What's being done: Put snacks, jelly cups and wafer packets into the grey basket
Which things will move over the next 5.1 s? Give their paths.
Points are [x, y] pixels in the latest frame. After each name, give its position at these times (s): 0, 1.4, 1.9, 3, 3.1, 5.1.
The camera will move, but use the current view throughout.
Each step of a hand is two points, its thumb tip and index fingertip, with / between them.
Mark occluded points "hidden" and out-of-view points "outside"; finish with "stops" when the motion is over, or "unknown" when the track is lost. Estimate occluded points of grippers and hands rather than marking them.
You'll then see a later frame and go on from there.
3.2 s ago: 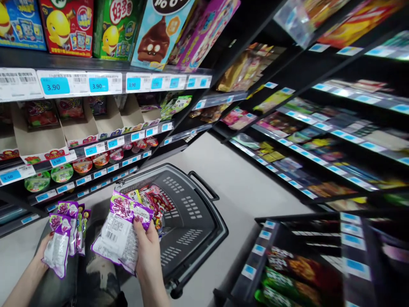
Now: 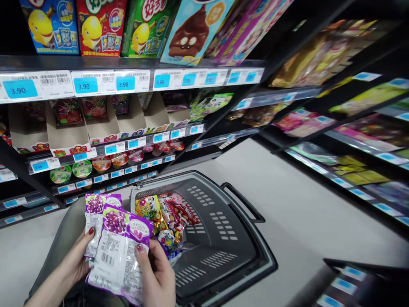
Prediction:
purple grape candy packet: [121, 254] [194, 273] [162, 245] hidden hidden hidden
purple grape candy packet: [98, 217] [93, 223] [94, 223] [116, 234] [117, 234] [153, 242]
purple grape candy packet: hidden [110, 232] [111, 231] [95, 221] [95, 221] hidden
left hand: [97, 229]/[99, 222] [92, 231]/[90, 228] [93, 230]/[91, 228] [106, 234]/[94, 221] [103, 231]/[96, 222] unknown
right hand: [138, 246]/[135, 248] [183, 238]/[174, 241] [167, 255]/[165, 250] [125, 236]/[121, 225] [127, 236]/[122, 224] [163, 254]/[157, 240]

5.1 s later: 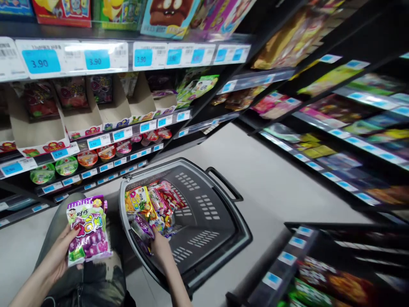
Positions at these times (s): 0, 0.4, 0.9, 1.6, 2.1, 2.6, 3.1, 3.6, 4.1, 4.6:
purple grape candy packet: hidden [92, 231] [114, 220] [164, 230] [183, 221] [147, 227] [140, 230] hidden hidden hidden
purple grape candy packet: hidden hidden [84, 227] [84, 226] [82, 225] [81, 223] [89, 228] [143, 242] [149, 235] [155, 216]
right hand: [152, 241]/[147, 228] [141, 230]/[141, 219] [124, 221]/[124, 217] [143, 221]/[147, 226] [188, 227]/[185, 228] [151, 239]/[149, 235] [148, 232]/[147, 227] [129, 224]/[122, 229] [129, 223]/[130, 231] [161, 213]/[161, 210]

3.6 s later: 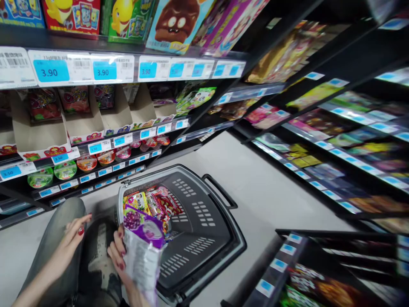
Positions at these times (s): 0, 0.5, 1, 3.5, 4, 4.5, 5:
purple grape candy packet: [143, 252] [150, 244] [154, 224] hidden hidden hidden hidden
purple grape candy packet: hidden hidden hidden hidden [191, 95] [158, 200] [110, 204]
purple grape candy packet: hidden hidden hidden hidden [191, 91] [155, 198] hidden
left hand: [82, 229]/[90, 218] [76, 229]/[69, 212] [76, 228]/[69, 211] unknown
right hand: [129, 232]/[123, 237] [129, 231]/[130, 239] [161, 222]/[161, 218] [175, 102]/[180, 86] [197, 97]/[187, 98] [162, 185]/[158, 193] [148, 194]/[147, 188]

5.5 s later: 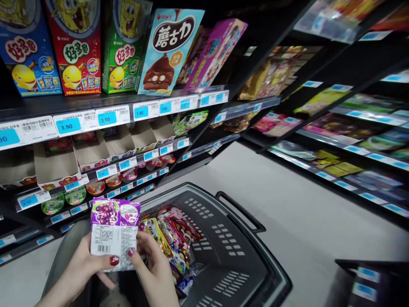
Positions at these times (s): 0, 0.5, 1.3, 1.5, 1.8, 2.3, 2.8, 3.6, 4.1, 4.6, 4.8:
purple grape candy packet: [114, 235] [122, 232] [163, 233] [149, 234] [130, 239] [126, 240] [127, 242] [129, 243] [198, 283] [168, 287] [157, 259]
purple grape candy packet: hidden hidden [117, 239] [121, 238] [124, 240] [122, 240] [124, 241] [117, 223] [103, 229] [103, 235] [102, 235]
left hand: [119, 256]/[117, 235] [113, 229]/[114, 227] [108, 227]/[109, 226] [113, 228]/[115, 226] [117, 227]/[114, 216] [122, 233]/[123, 226] [126, 249]/[126, 233] [118, 231]/[115, 224] [100, 228]/[101, 222] [100, 235]/[100, 226] [99, 234]/[100, 228]
right hand: [128, 245]/[128, 237] [137, 239]/[133, 232] [170, 241]/[168, 233] [149, 243]/[144, 235] [136, 248]/[133, 233] [137, 242]/[130, 232] [139, 251]/[134, 232] [130, 252]/[138, 237] [173, 250]/[165, 260] [172, 249]/[162, 249] [172, 250]/[169, 258]

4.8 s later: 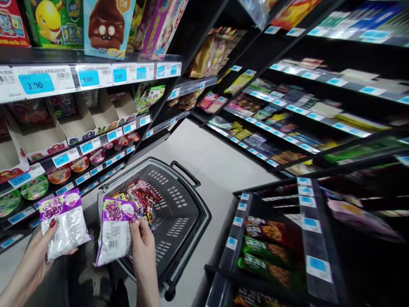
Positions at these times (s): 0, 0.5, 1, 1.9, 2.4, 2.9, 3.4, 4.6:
purple grape candy packet: [116, 231] [139, 239] [129, 247] [127, 245] [125, 243] [125, 243] hidden hidden
purple grape candy packet: [65, 223] [65, 224] [76, 224] [94, 237] [70, 250] [84, 252] [129, 235] [140, 220]
left hand: [60, 224]/[63, 217] [61, 226]/[64, 217] [72, 224]/[73, 215] [96, 245]/[94, 225] [81, 221]/[82, 228] [81, 229]/[83, 240] [75, 248]/[79, 229] [134, 251]/[131, 241]
right hand: [131, 219]/[129, 225] [147, 243]/[149, 246] [136, 256]/[142, 256] [101, 234]/[98, 230] [77, 282]/[76, 249] [107, 262]/[98, 239] [139, 241]/[133, 233] [148, 217]/[143, 213]

